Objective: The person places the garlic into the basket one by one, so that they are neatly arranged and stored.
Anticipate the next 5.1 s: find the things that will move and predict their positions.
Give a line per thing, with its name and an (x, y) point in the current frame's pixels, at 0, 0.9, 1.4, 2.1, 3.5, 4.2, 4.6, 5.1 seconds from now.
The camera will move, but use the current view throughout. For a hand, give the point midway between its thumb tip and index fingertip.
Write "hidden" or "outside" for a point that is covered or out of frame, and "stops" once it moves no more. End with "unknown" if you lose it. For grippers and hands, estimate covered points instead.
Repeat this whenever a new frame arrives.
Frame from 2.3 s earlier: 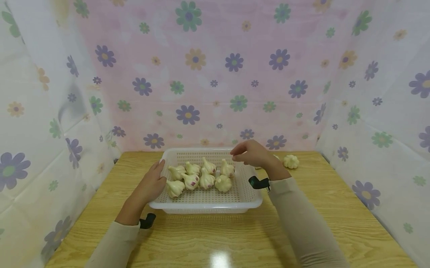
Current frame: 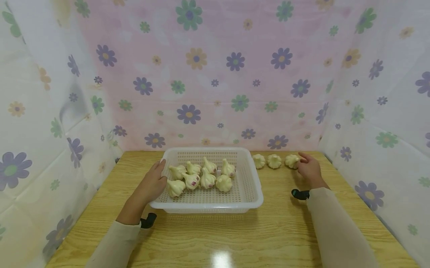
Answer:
white garlic bulb: (292, 162) (293, 160) (296, 156) (288, 150) (251, 140) (225, 152) (213, 164) (205, 177)
right hand: (302, 159) (300, 157) (302, 153) (295, 148) (257, 138) (230, 149) (219, 162) (209, 173)

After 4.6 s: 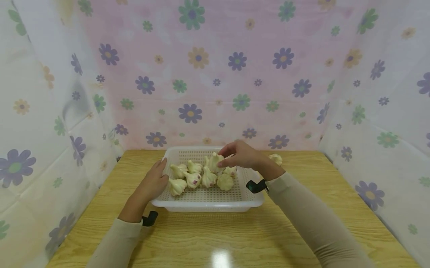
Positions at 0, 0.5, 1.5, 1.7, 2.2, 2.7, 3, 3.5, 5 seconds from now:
white garlic bulb: (215, 164) (207, 176) (191, 190) (188, 192) (183, 195) (182, 196) (182, 196) (181, 196) (178, 196)
right hand: (221, 161) (210, 172) (195, 188) (192, 189) (188, 193) (189, 194) (189, 195) (188, 196) (197, 184)

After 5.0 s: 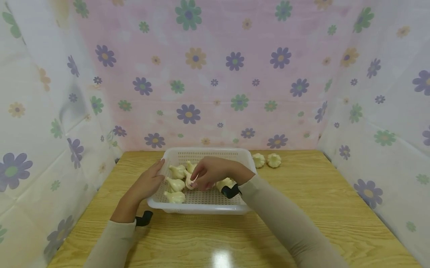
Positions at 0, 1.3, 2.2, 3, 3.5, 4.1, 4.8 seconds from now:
right hand: (196, 185) (273, 145) (290, 158) (285, 160) (281, 161) (280, 161) (281, 155)

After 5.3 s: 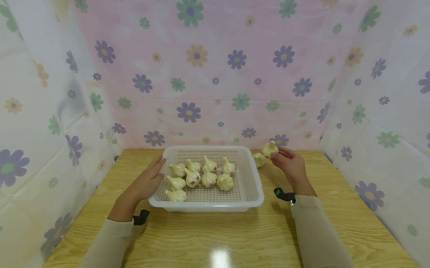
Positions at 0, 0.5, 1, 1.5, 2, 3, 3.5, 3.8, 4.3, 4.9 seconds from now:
white garlic bulb: (270, 150) (262, 146) (247, 140) (231, 145) (217, 161) (200, 185) (198, 191) (198, 194) (197, 194) (200, 197)
right hand: (279, 150) (271, 146) (256, 141) (240, 145) (226, 158) (207, 181) (204, 187) stops

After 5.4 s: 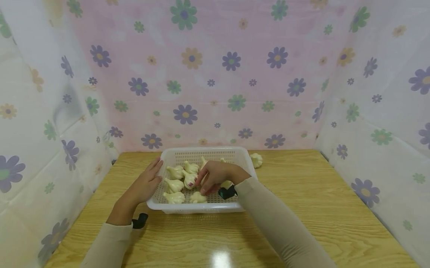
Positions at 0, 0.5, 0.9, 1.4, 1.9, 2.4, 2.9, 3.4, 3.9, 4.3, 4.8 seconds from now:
white garlic bulb: (256, 160) (256, 160) (256, 160) (256, 160) (256, 160) (256, 160) (257, 160) (257, 159) (257, 160) (261, 159) (264, 151)
right hand: (202, 190) (201, 177) (217, 159) (250, 143) (275, 142) (267, 156) (262, 157) (261, 158) (263, 158) (267, 156) (271, 149)

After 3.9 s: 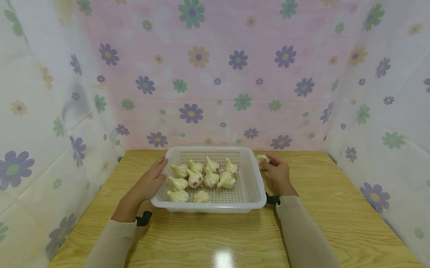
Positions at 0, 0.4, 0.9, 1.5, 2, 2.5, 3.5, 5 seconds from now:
white garlic bulb: (263, 160) (266, 159) (270, 152) (264, 145) (248, 148) (232, 163) (222, 189) (225, 197)
right hand: (268, 159) (273, 157) (277, 149) (272, 143) (257, 148) (238, 158) (227, 185) (226, 178)

